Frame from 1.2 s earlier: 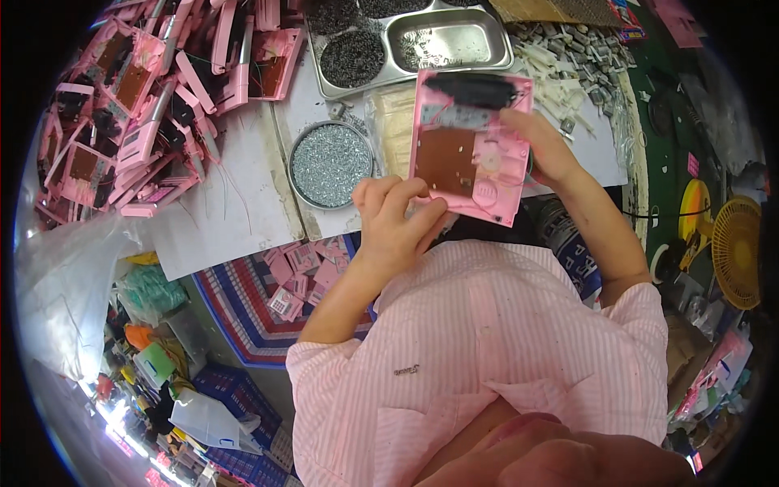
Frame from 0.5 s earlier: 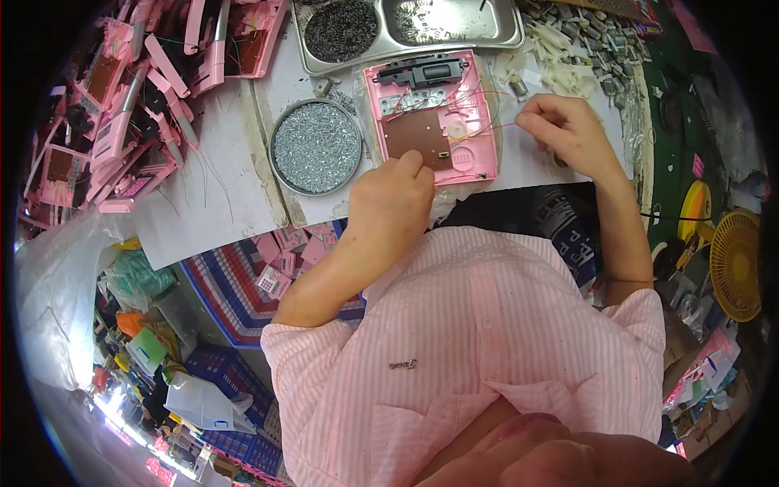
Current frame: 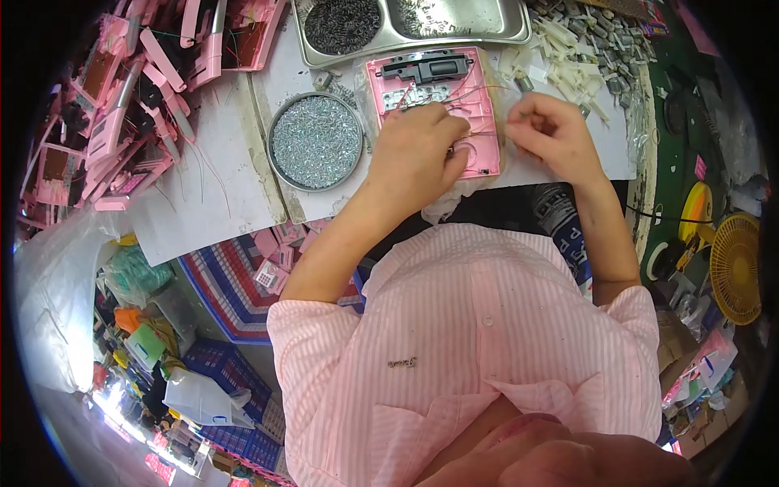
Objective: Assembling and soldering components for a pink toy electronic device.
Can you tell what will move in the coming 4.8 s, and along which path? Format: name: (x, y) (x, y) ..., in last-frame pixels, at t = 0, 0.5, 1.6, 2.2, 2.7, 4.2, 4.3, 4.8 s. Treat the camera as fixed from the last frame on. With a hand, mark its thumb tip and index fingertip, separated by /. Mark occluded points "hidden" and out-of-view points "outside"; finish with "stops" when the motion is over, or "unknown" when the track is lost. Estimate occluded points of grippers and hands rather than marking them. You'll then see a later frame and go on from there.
white plastic latch piece: hidden hidden hidden hidden hidden hidden (531, 54) (566, 73)
left hand: (462, 146)/(460, 135) (468, 194)/(480, 179) (406, 222)/(405, 211) (413, 192)/(411, 180) (407, 195)/(408, 181) (426, 89)/(423, 73) (444, 33)/(441, 23) (441, 1)/outside
right hand: (506, 130)/(509, 128) (508, 243)/(503, 224) (414, 194)/(419, 181) unknown

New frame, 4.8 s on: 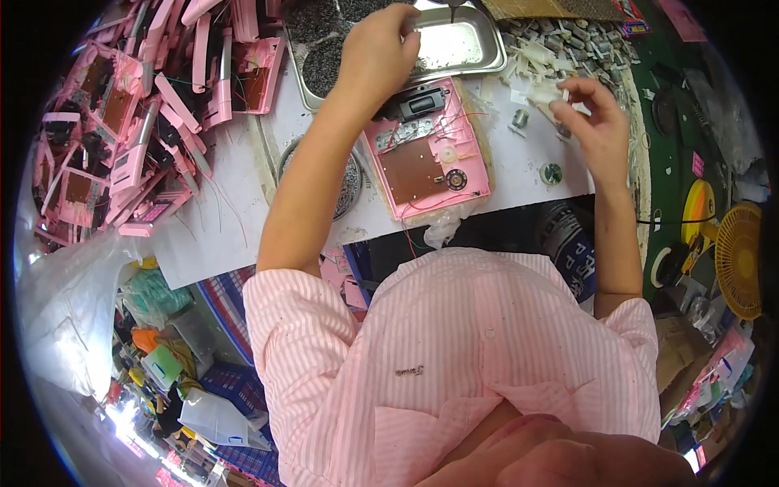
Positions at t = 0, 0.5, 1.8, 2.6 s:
white plastic latch piece: (545, 94) (477, 178) (464, 151) (462, 151)
left hand: (424, 39)/(422, 28) (425, 173)/(431, 166) (445, 180)/(442, 175) (446, 184)/(438, 177)
right hand: (551, 107)/(557, 87) (483, 190)/(493, 169) (478, 159)/(474, 137) (478, 158)/(474, 139)

